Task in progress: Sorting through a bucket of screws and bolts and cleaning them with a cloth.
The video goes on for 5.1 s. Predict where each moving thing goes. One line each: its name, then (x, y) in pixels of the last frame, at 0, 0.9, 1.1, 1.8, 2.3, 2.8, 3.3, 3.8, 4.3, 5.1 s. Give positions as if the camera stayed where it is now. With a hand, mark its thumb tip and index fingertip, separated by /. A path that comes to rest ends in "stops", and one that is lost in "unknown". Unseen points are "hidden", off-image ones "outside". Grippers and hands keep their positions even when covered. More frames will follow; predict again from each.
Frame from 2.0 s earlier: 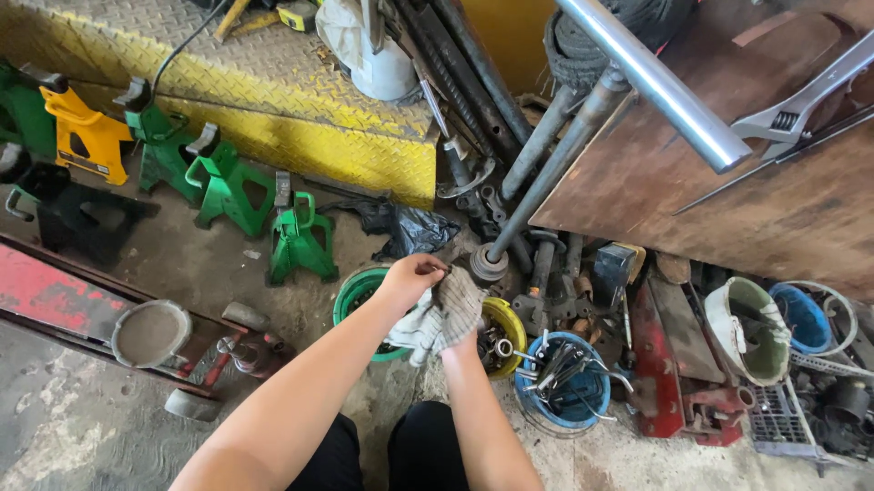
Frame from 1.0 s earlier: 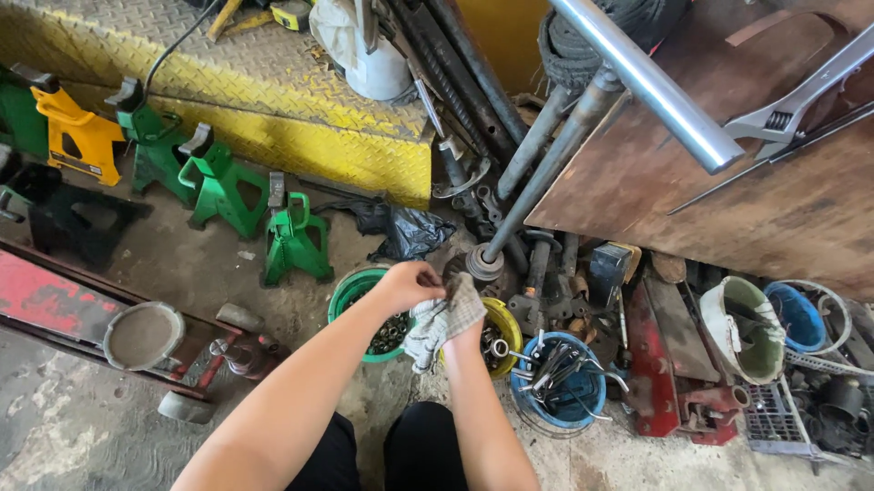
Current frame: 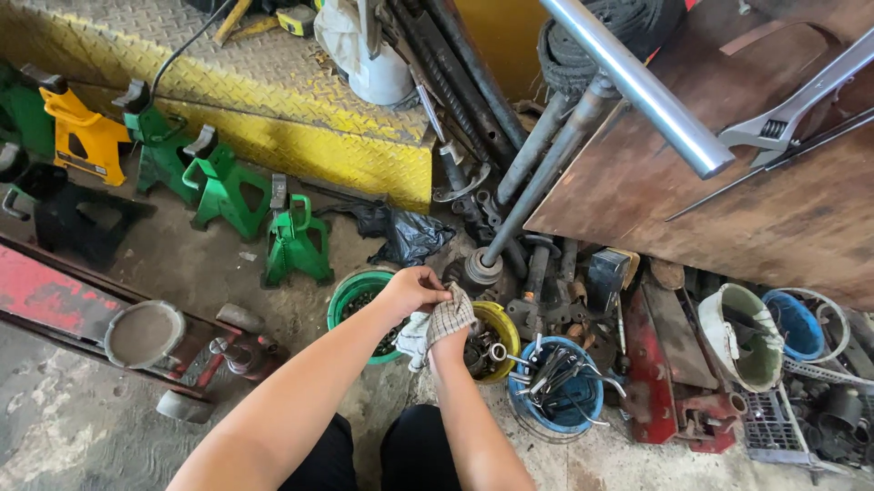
checked grey-white cloth: (437, 325) (430, 348) (431, 347) (436, 345) (441, 350) (441, 350) (442, 351) (438, 333) (439, 298) (447, 299)
left hand: (449, 294)/(440, 290) (384, 330)/(388, 324) (383, 327)/(386, 325) (387, 321)/(385, 320) (376, 330)/(371, 329) (372, 324)/(368, 325) (377, 331)/(373, 331) (414, 287)/(403, 282) (418, 263)/(426, 260) (445, 264)/(447, 258)
right hand: (446, 291)/(441, 285) (434, 310)/(427, 313) (434, 312)/(429, 317) (439, 314)/(433, 318) (441, 319)/(436, 323) (442, 321)/(438, 324) (444, 317)/(436, 324) (437, 298)/(434, 304) (431, 275)/(423, 264) (442, 269)/(442, 266)

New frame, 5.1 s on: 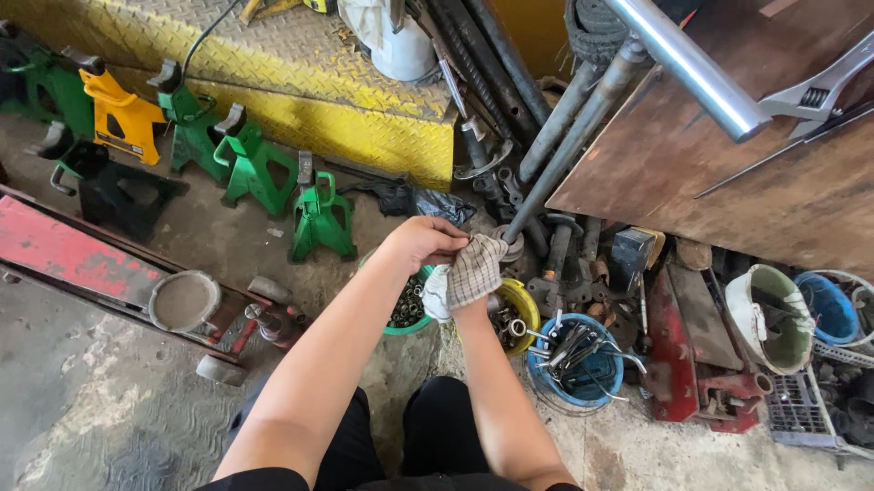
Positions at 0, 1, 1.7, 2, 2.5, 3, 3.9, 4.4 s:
small metal nuts: (452, 248) (461, 251) (459, 251) (456, 254) (450, 259) (445, 264) (449, 264) (452, 264)
left hand: (463, 242)/(465, 236) (474, 245)/(474, 237) (472, 238)/(473, 240) (473, 237)/(465, 253) (470, 231)/(460, 247) (466, 241)/(464, 252) stops
right hand: (459, 247)/(459, 244) (480, 253)/(479, 245) (470, 250)/(473, 244) (461, 254)/(462, 250) (458, 257)/(458, 246) (468, 253)/(470, 246) stops

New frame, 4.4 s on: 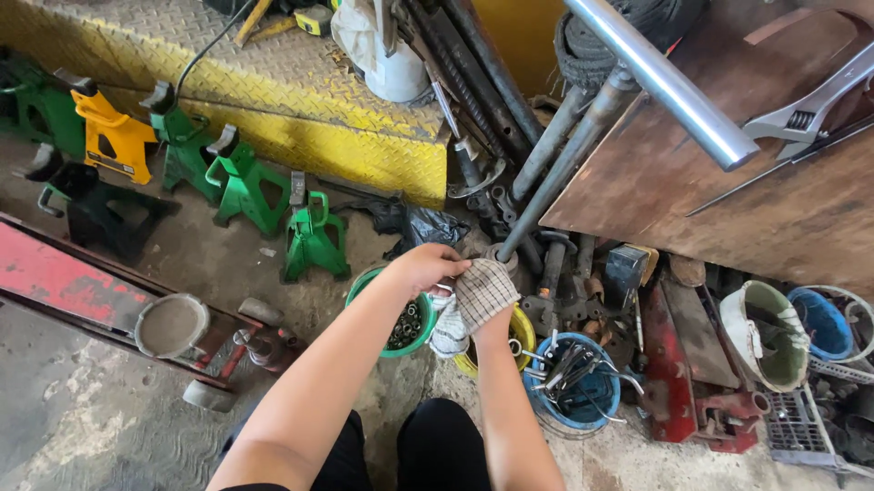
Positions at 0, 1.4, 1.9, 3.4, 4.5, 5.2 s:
checked grey-white cloth: (474, 299) (479, 296) (477, 299) (477, 299) (475, 303) (466, 316)
left hand: (469, 263)/(466, 269) (465, 268)/(462, 270) (465, 267)/(462, 276) (467, 267)/(455, 284) (463, 255)/(461, 277) (454, 259)/(454, 288)

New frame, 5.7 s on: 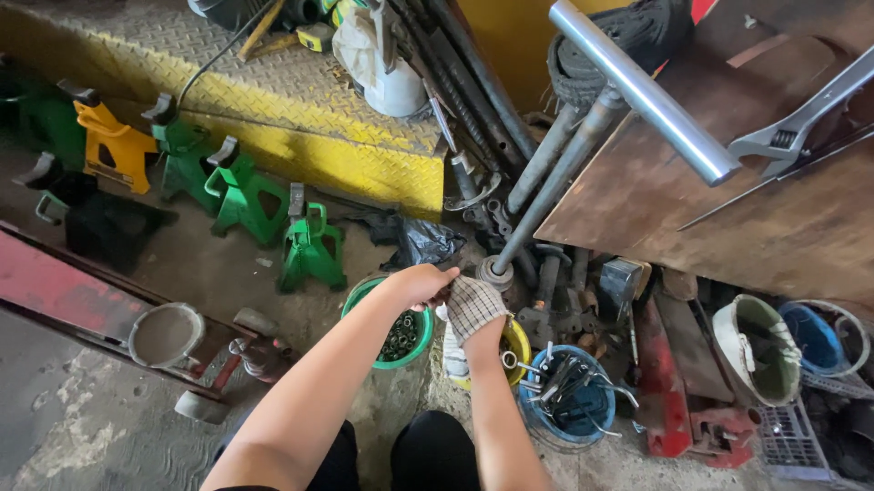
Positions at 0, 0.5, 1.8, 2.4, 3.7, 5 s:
checked grey-white cloth: (470, 314) (470, 310) (461, 341) (455, 341) (443, 332) (445, 321)
small metal nuts: hidden hidden hidden hidden (432, 291) (421, 270)
left hand: (458, 270)/(443, 299) (454, 269)/(442, 292) (396, 334)/(398, 327) (387, 331)/(383, 328) (432, 308)/(437, 272) (427, 284)/(417, 276)
right hand: (454, 291)/(451, 284) (456, 287)/(453, 281) (460, 316)/(462, 306) (452, 315)/(450, 310) (432, 299)/(423, 284) (458, 286)/(461, 290)

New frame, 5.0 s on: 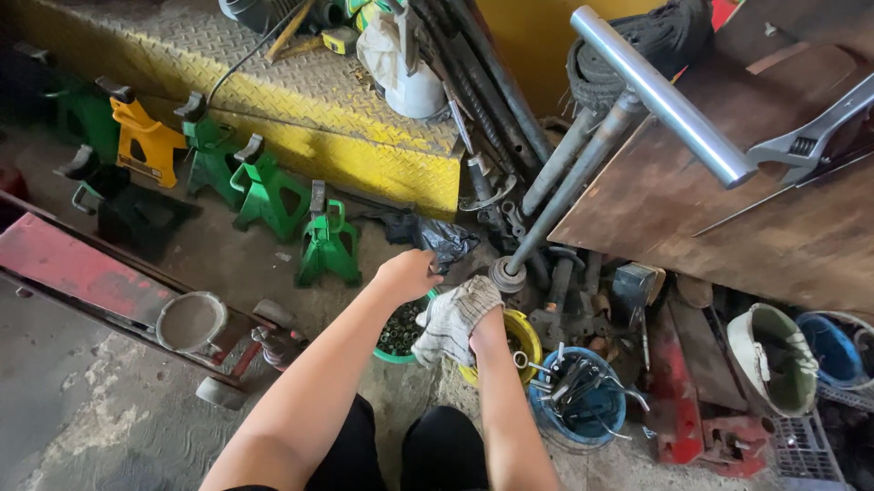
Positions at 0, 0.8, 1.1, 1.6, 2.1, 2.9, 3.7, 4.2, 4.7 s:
checked grey-white cloth: (456, 319) (452, 324) (448, 320) (453, 323) (456, 321) (460, 325) (471, 317) (462, 343) (463, 338)
left hand: (440, 282)/(430, 274) (436, 283)/(427, 276) (437, 280)/(430, 276) (443, 294)/(445, 280) (442, 284)/(444, 277) (450, 288)/(452, 279) (407, 308)/(405, 303) (402, 331)/(401, 324) (397, 315)/(395, 317)
right hand: (470, 285)/(473, 289) (457, 291)/(460, 292) (452, 292)/(449, 289) (457, 293)/(451, 285) (456, 286)/(453, 285) (456, 295)/(455, 288) (474, 289)/(464, 284) (481, 311)/(460, 308) (472, 306)/(462, 308)

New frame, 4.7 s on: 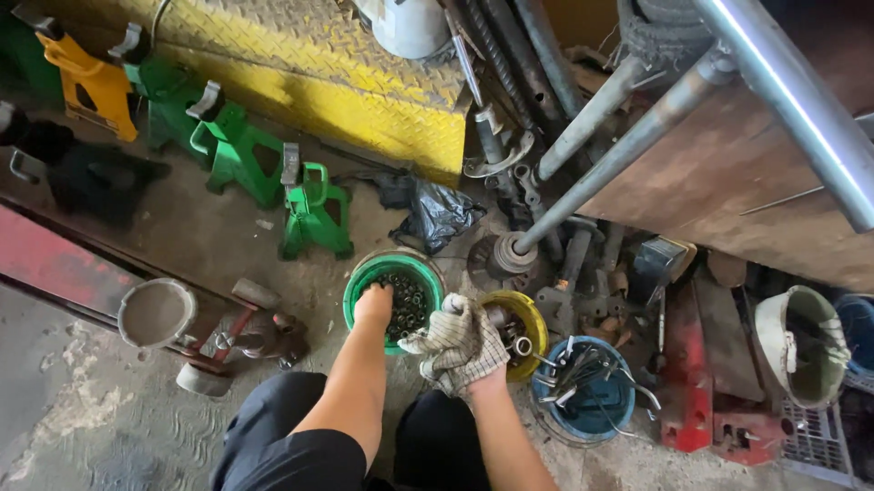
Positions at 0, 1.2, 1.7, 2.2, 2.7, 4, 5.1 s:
checked grey-white cloth: (459, 344) (438, 305) (430, 306) (454, 298) (455, 299) (462, 310) (441, 321)
small metal nuts: hidden (424, 269) (422, 269) (420, 257) (427, 269) (447, 280) (425, 274)
left hand: (388, 292)/(386, 293) (430, 277)/(435, 271) (429, 288)/(425, 275) (430, 264)/(414, 258) (439, 277)/(432, 273) (452, 281)/(446, 279) (432, 284)/(428, 278)
right hand: (469, 305)/(458, 311) (435, 268)/(427, 260) (434, 267)/(421, 267) (446, 268)/(440, 267) (437, 278)/(440, 275) (467, 275)/(454, 280) (441, 298)/(439, 293)

